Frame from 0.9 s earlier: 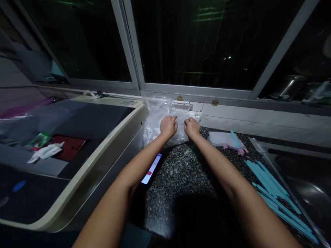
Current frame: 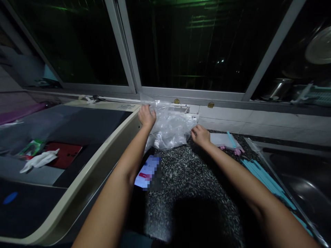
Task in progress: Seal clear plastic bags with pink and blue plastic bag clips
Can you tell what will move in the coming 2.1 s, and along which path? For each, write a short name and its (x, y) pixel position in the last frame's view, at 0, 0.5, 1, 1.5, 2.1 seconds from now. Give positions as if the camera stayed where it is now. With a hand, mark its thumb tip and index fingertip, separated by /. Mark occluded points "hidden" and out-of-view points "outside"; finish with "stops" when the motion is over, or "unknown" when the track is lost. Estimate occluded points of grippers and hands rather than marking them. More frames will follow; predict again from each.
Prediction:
empty clear plastic bag: (178, 125) (197, 125) (218, 163) (214, 194) (212, 200)
left hand: (155, 110)/(152, 108) (184, 133)/(181, 125) (195, 158)/(193, 157) (195, 186)/(192, 185) (189, 194)/(188, 190)
right hand: (192, 131)/(192, 132) (218, 134)/(216, 133) (248, 200)/(245, 201) (253, 240)/(252, 236) (252, 223)/(247, 222)

